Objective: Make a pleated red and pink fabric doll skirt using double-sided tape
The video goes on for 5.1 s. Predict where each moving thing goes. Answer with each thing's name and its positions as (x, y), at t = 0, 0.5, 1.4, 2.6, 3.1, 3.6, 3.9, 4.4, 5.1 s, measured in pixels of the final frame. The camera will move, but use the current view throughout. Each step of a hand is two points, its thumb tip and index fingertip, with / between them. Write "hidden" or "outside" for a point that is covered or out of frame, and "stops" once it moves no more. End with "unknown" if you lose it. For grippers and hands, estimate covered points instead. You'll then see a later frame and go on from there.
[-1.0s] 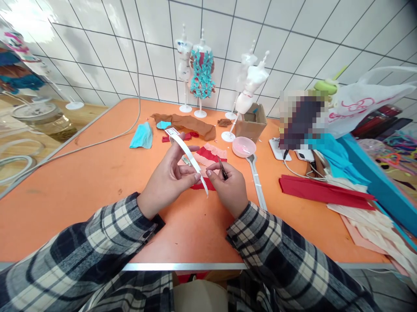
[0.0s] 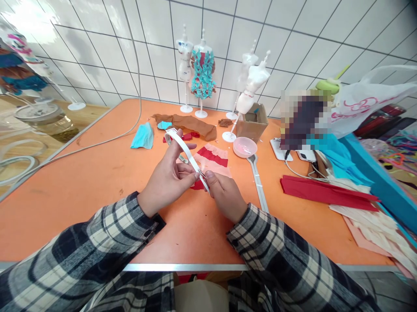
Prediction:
white double-sided tape roll: (185, 149) (186, 150) (185, 150) (182, 147) (185, 148) (186, 150) (184, 148) (169, 140) (179, 145)
small black thread snips: (204, 177) (204, 179) (203, 179) hidden (221, 173) (221, 174) (224, 174) (202, 183) (224, 178)
left hand: (204, 175)/(187, 128) (207, 178)/(188, 130) (208, 179)/(182, 127) (206, 176)/(180, 124) (213, 185)/(189, 128) (203, 169)/(187, 130) (205, 171)/(180, 123) (193, 162)/(161, 108) (198, 167)/(180, 121)
right hand: (207, 171)/(207, 192) (205, 174)/(204, 190) (204, 174)/(202, 189) (213, 165)/(210, 178) (204, 177)/(204, 179) (205, 176)/(209, 182) (204, 176)/(205, 174) (194, 188)/(190, 187) (214, 178)/(208, 172)

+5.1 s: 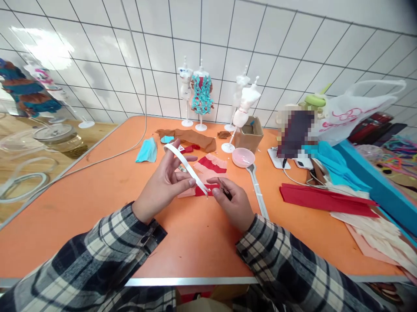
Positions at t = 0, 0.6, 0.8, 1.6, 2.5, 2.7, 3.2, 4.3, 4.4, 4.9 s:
white double-sided tape roll: (182, 159) (191, 167) (188, 165) (189, 165) (189, 166) (188, 164) (191, 169) stops
small black thread snips: (225, 189) (223, 189) (213, 187) (208, 192) (208, 193) (208, 189) (226, 193) stops
left hand: (200, 179)/(182, 138) (205, 188)/(194, 148) (204, 185)/(188, 144) (208, 189)/(191, 146) (210, 190)/(188, 144) (208, 189)/(186, 143) (215, 199)/(194, 149) (207, 192)/(192, 147) (207, 191)/(192, 147) (207, 188)/(194, 149)
right hand: (215, 189)/(209, 183) (210, 193)/(211, 182) (219, 186)/(210, 197) (209, 193)/(208, 206) (210, 192)/(209, 205) (209, 193)/(208, 202) (212, 193)/(208, 190) (209, 192)/(209, 196) (210, 192)/(209, 195) (213, 192)/(213, 193)

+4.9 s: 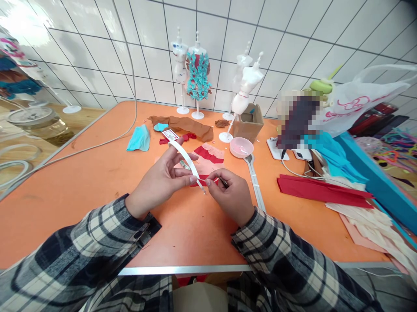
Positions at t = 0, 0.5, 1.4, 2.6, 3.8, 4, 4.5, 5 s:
white double-sided tape roll: (185, 155) (182, 154) (181, 155) (177, 152) (178, 152) (176, 150) (175, 150) (179, 154)
small black thread snips: (223, 181) (202, 183) (201, 182) (199, 181) (221, 179) (201, 181) stops
left hand: (201, 178)/(187, 136) (197, 174)/(181, 134) (202, 182)/(187, 135) (198, 170)/(177, 131) (199, 175)/(180, 131) (197, 173)/(178, 130) (195, 174)/(177, 129) (199, 179)/(186, 135)
right hand: (207, 182)/(208, 183) (208, 182)/(201, 190) (201, 184)/(200, 194) (202, 182)/(197, 187) (209, 178)/(211, 168) (205, 183)/(204, 193) (204, 182)/(209, 196) (200, 186)/(205, 193)

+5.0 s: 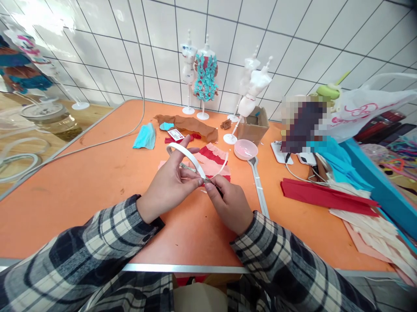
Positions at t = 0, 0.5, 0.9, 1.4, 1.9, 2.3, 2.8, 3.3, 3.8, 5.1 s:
small black thread snips: (209, 181) (206, 182) (207, 180) (227, 185) (252, 191) (240, 186) (228, 182) (227, 180) (223, 181) (206, 180)
left hand: (205, 179)/(193, 135) (207, 182)/(194, 134) (208, 182)/(193, 135) (207, 176)/(185, 127) (200, 170)/(176, 126) (207, 178)/(190, 133) (203, 176)/(202, 144) (205, 166)/(205, 163) (210, 180)/(208, 157) (200, 170)/(195, 140)
right hand: (205, 186)/(209, 193) (205, 186)/(209, 196) (207, 184)/(211, 195) (211, 180)/(211, 192) (242, 182)/(241, 185) (230, 170)/(225, 168) (207, 187)/(210, 190) (206, 185)/(208, 189) (205, 185)/(207, 189) (210, 183)/(206, 197)

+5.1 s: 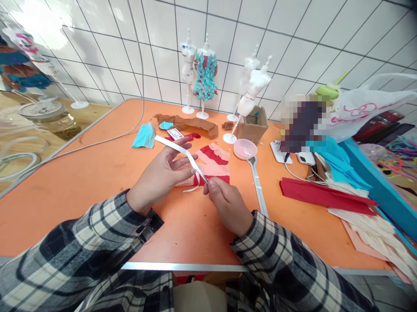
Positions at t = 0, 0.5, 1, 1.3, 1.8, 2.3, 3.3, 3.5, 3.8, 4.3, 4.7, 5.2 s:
small black thread snips: (205, 179) (204, 180) (204, 181) (204, 181) (205, 180) (221, 179) (219, 171) (205, 181) stops
left hand: (199, 169)/(194, 139) (203, 177)/(196, 145) (205, 179)/(199, 143) (205, 179)/(198, 143) (205, 179)/(197, 141) (200, 170)/(195, 139) (201, 176)/(192, 139) (200, 176)/(188, 137) (201, 178)/(187, 136) (201, 180)/(188, 138) (208, 182)/(197, 140) (209, 183)/(196, 137)
right hand: (209, 182)/(205, 196) (205, 184)/(208, 195) (203, 184)/(210, 195) (203, 184)/(208, 195) (204, 182)/(209, 194) (214, 178)/(214, 180) (216, 180)/(212, 180) (207, 185)/(207, 198) (205, 184)/(208, 196) (206, 185)/(212, 197) (205, 184)/(206, 193) (205, 184)/(204, 193)

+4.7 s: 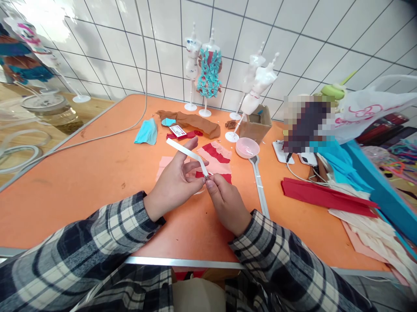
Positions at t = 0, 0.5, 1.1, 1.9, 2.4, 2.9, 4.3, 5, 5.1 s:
white double-sided tape roll: (188, 153) (188, 153) (180, 157) (193, 147) (194, 147) (192, 152) (193, 143) stops
small black thread snips: (207, 178) (207, 176) (209, 175) (226, 183) (222, 201) (232, 182) hidden (209, 179) (210, 179)
left hand: (210, 179)/(200, 137) (211, 181)/(199, 134) (207, 161)/(203, 147) (205, 161)/(197, 144) (204, 165)/(195, 143) (208, 172)/(200, 152) (206, 172)/(198, 135) (209, 175)/(199, 130) (209, 176)/(201, 130)
right hand: (208, 181)/(208, 190) (207, 181)/(206, 190) (210, 180)/(211, 193) (213, 183)/(210, 176) (206, 202)/(209, 205) (216, 184)/(212, 182) (221, 177)/(214, 180) (213, 182)/(212, 195) (212, 182)/(212, 195)

